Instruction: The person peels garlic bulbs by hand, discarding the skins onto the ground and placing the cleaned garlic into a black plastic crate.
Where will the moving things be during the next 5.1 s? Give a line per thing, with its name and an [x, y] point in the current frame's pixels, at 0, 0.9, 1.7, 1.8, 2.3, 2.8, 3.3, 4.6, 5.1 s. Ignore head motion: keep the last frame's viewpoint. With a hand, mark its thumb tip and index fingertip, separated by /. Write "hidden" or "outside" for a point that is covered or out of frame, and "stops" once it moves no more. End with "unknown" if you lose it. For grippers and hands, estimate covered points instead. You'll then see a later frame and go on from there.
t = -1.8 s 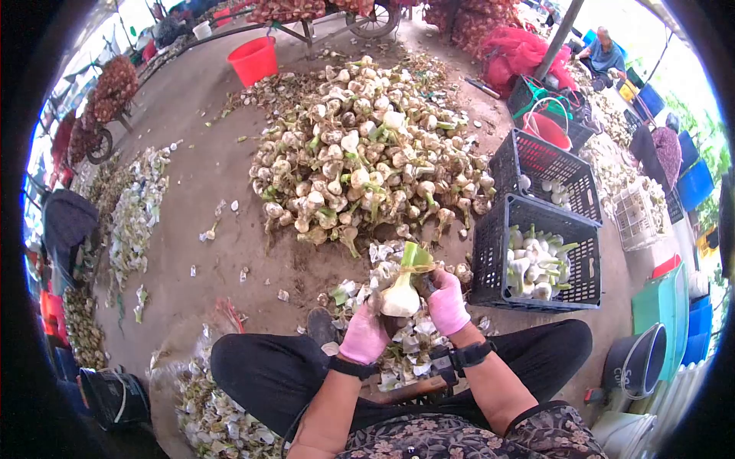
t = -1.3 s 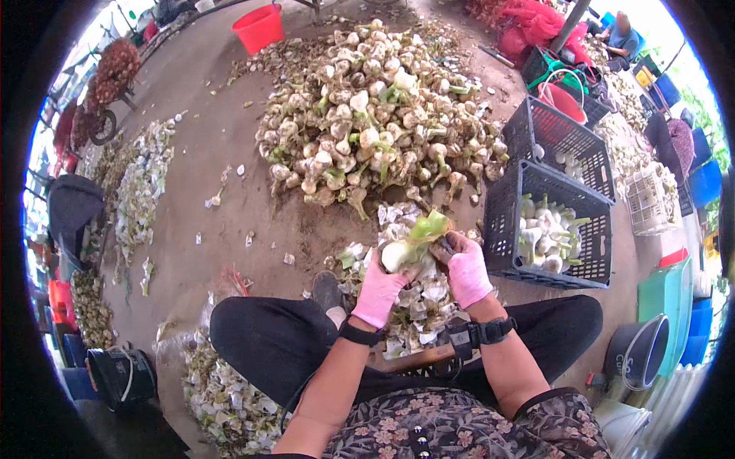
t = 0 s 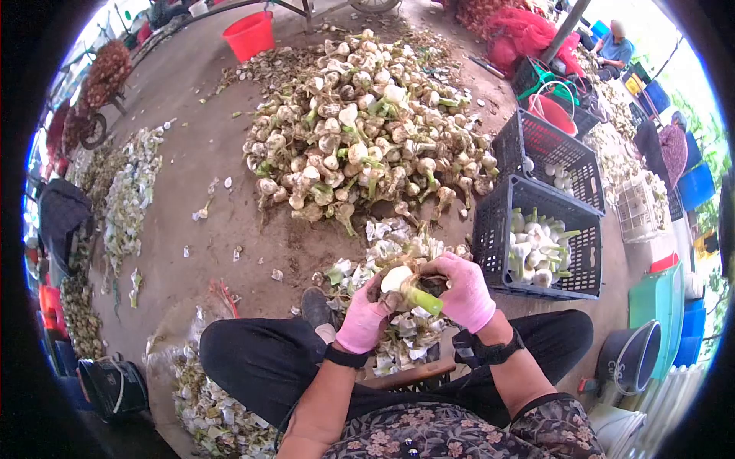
garlic bulb with green stalk: [400, 283] [411, 292] [528, 237] [522, 231] hidden hidden hidden hidden hidden
large garlic bulb with long pale stalk: [461, 255] [461, 255] [461, 255] [461, 255] [459, 259] [409, 276] [399, 280] [392, 276] [412, 287]
left hand: [399, 296]/[402, 268] [406, 299]/[402, 277] [406, 300]/[402, 285] [407, 300]/[401, 284] [404, 289]/[397, 269] [404, 298]/[388, 263] [399, 303]/[381, 269] [374, 271]/[389, 265] [409, 307]/[401, 275]
right hand: [427, 287]/[424, 273] [453, 279]/[450, 262] [516, 240]/[513, 227] [502, 240]/[500, 226] [458, 265]/[457, 255] [417, 283]/[412, 268] [403, 265]/[408, 251] [427, 279]/[426, 264] [435, 256]/[434, 240]

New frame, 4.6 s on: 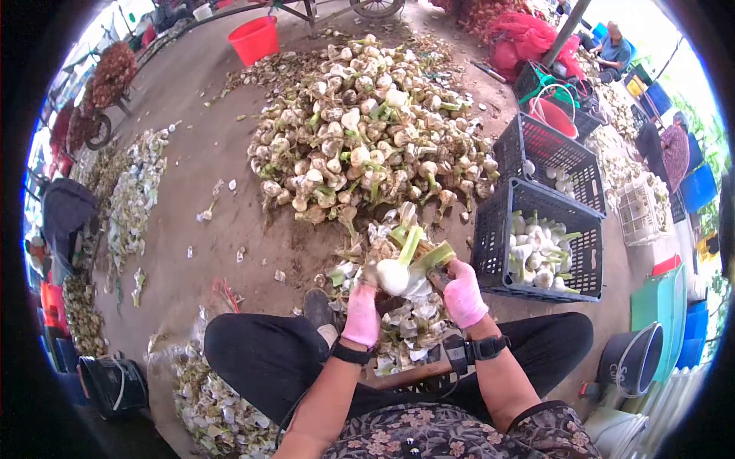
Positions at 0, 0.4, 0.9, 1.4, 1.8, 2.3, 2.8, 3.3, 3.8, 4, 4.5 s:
large garlic bulb with long pale stalk: [393, 275] [412, 287] [411, 287] [405, 291] [400, 304] [400, 288] [411, 308] [410, 297] [410, 304] [401, 291] [515, 242]
small peeling knife: hidden hidden [442, 279] [427, 293] [441, 279] [434, 294] [438, 269] [443, 289] [431, 289] [445, 285] hidden
left hand: [374, 271]/[390, 265] [408, 306]/[401, 275] [418, 308]/[406, 270] [395, 292]/[404, 272] [369, 286]/[401, 282] [388, 286]/[399, 271] [388, 288]/[417, 284] [400, 300]/[411, 276] [423, 317]/[416, 287] [416, 296]/[405, 277] [437, 293]/[439, 274]
right hand: [426, 278]/[426, 264] [436, 257]/[435, 241] [434, 281]/[425, 266] [434, 283]/[430, 275] [444, 281]/[437, 272] [433, 293]/[426, 275] [440, 267]/[442, 265] [432, 290]/[429, 276] [438, 286]/[427, 277] [432, 286]/[431, 261] [507, 254]/[499, 243]

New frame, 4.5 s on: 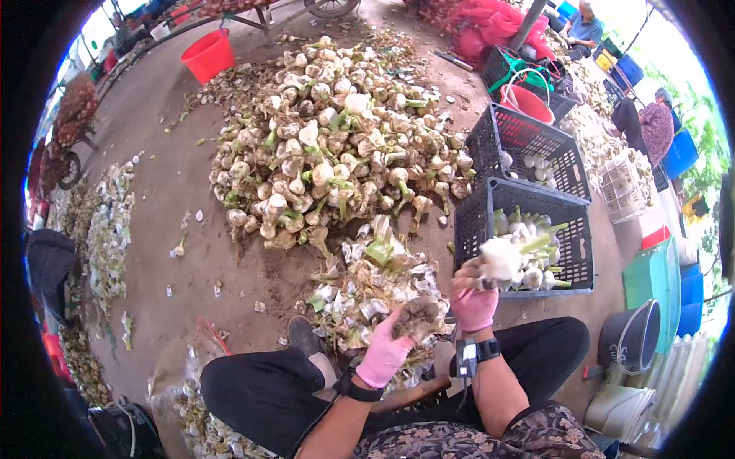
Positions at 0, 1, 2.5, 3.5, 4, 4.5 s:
garlic bulb with bright green stalk: [421, 205] [374, 268] [375, 315] [392, 337] [377, 326] [385, 338]
small peeling knife: hidden hidden [414, 297] [410, 312] [407, 321] hidden
left hand: [419, 329]/[419, 304] [374, 308]/[358, 280] [350, 311]/[372, 297] [397, 346]/[376, 308] [366, 327]/[370, 301] [390, 348]/[376, 309]
right hand: [492, 270]/[482, 259] [384, 291]/[380, 266] [399, 301]/[393, 286] [405, 286]/[401, 279] [395, 317]/[389, 297] [422, 296]/[407, 283]

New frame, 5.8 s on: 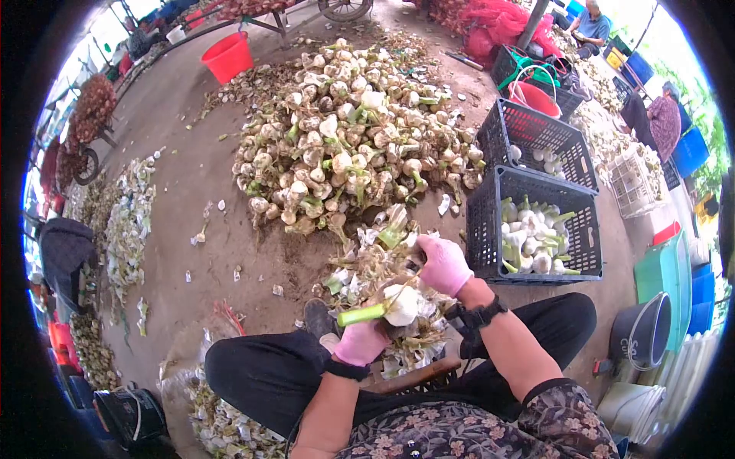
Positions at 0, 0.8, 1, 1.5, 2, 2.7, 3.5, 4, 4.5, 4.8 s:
garlic bulb with bright green stalk: [400, 305] [397, 306] [399, 308] [395, 305] [400, 302] [361, 279] [520, 214] hidden hidden hidden
small peeling knife: [415, 266] [421, 295] [417, 303] [423, 284] [428, 268] hidden hidden hidden hidden hidden
left hand: [372, 293]/[395, 285] [408, 309]/[401, 288] [413, 314]/[406, 295] [410, 313]/[401, 294] [406, 310]/[401, 286] [357, 280]/[355, 270] [370, 280]/[368, 271] [383, 280]/[383, 275] [393, 280]/[387, 273] [391, 282]/[386, 276]
right hand: [425, 263]/[419, 256] [423, 293]/[407, 285] [427, 297]/[411, 288] [429, 304]/[409, 292] [436, 271]/[428, 263] [431, 344]/[407, 341] [490, 238]/[487, 228] [420, 181]/[422, 166] [431, 200]/[428, 189] [424, 180]/[418, 164]

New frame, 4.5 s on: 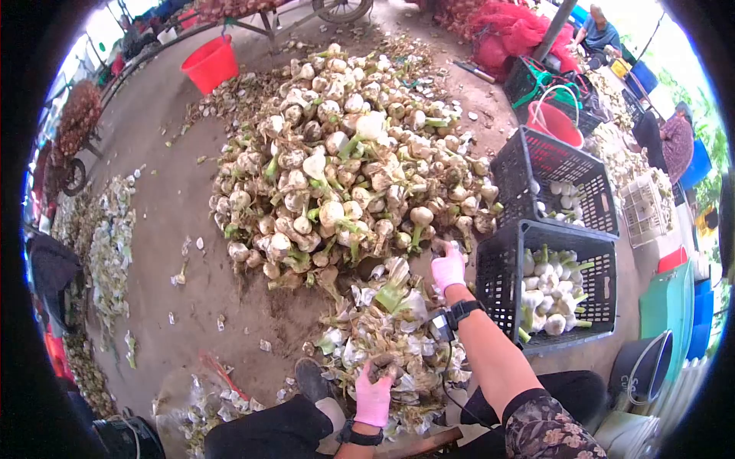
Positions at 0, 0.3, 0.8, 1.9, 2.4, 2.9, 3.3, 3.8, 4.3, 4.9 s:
garlic bulb with thin green stalk: [421, 217] [420, 216] [416, 257] [381, 396] [375, 394] [402, 405] [401, 400] [401, 404] [403, 404] [402, 392]
small peeling knife: hidden hidden hidden [421, 393] [426, 397] [430, 402] [434, 405] [414, 372] [447, 374] hidden
left hand: [394, 370]/[386, 357] [392, 370]/[386, 360] [389, 367]/[378, 354] [389, 415]/[367, 380] [344, 402]/[372, 383] [401, 430]/[390, 391] [401, 418]/[388, 381] [379, 411]/[402, 394] [398, 420]/[390, 378] [412, 407]/[388, 371]
right hand: [440, 258]/[436, 243] [432, 233]/[425, 211] [420, 259]/[420, 253] [402, 388]/[397, 366] [412, 391]/[409, 371] [431, 352]/[423, 334] [420, 404]/[414, 385] [407, 375]/[407, 361] [426, 384]/[423, 369] [435, 382]/[423, 355]

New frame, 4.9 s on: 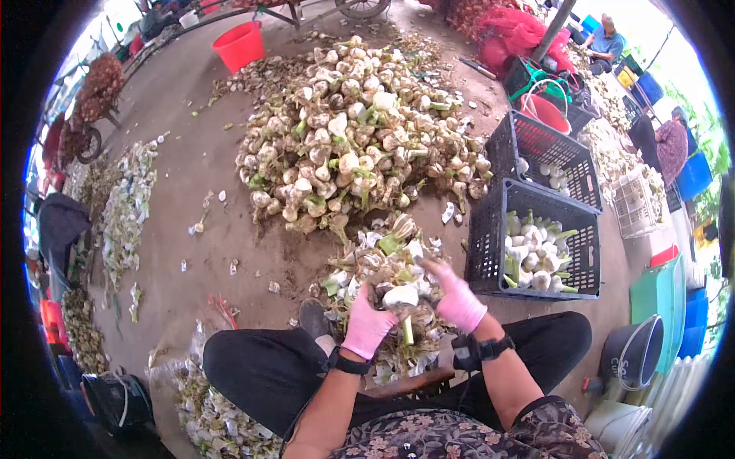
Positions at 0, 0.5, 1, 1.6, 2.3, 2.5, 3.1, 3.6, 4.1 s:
garlic bulb with thin green stalk: [401, 297] [533, 237] hidden hidden hidden hidden hidden hidden hidden
small garlic bulb: hidden hidden [393, 210] [363, 278] [381, 289] [380, 291] [386, 290] stops
small peeling knife: hidden hidden hidden [398, 266] [401, 279] [404, 282] [407, 280] hidden hidden
left hand: [409, 305]/[390, 277] [402, 305]/[395, 285] [396, 296]/[390, 279] [375, 287]/[366, 275] [389, 309]/[379, 278] [384, 309]/[376, 278] [388, 310]/[381, 277] [383, 296]/[376, 274] [389, 298]/[379, 272]
right hand: [430, 293]/[420, 265] [527, 247]/[519, 231] [394, 219]/[392, 210] [393, 272]/[393, 263] [383, 278]/[380, 273] [384, 281]/[382, 276] [389, 279]/[389, 277] [401, 288]/[405, 280] [419, 290]/[408, 275]

